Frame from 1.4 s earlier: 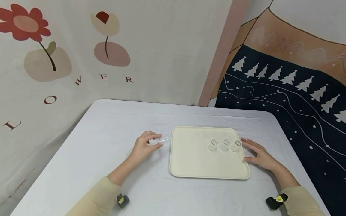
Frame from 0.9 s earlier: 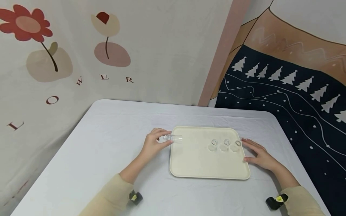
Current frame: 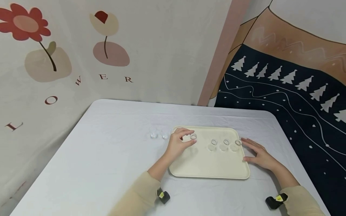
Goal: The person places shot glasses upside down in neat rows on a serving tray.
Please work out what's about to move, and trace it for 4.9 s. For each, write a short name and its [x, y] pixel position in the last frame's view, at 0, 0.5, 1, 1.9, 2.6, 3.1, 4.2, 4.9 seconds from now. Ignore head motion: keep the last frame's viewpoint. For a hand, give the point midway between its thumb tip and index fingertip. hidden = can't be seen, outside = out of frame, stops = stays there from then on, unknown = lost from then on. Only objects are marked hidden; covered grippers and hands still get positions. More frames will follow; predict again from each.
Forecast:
clear shot glass: [193, 139] [200, 144] stops
left hand: [191, 136] [197, 140] [199, 142] [191, 138] [165, 134] [150, 130] [148, 134] [147, 136]

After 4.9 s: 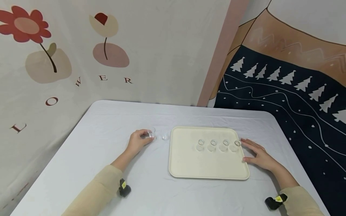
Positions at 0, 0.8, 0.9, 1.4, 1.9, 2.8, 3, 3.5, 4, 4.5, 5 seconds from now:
clear shot glass: [151, 133] [153, 132] [156, 133] [166, 133] [174, 137] [189, 144] stops
left hand: [147, 136] [148, 135] [149, 135] [160, 134] [171, 134] [187, 140] [187, 141] [187, 142] [185, 140] [171, 134] [160, 130]

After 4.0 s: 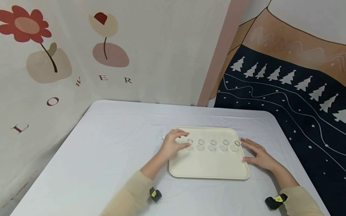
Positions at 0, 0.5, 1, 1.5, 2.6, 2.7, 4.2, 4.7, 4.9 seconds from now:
left hand: [185, 140] [171, 133] [160, 130] [159, 132] [160, 137] stops

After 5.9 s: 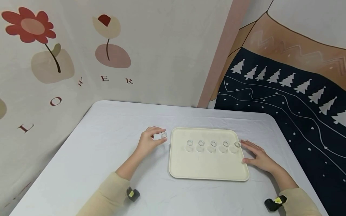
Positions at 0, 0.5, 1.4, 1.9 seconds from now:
clear shot glass: [164, 136] [169, 136] [177, 142] [178, 144]
left hand: [161, 135] [165, 134] [175, 138] [175, 141]

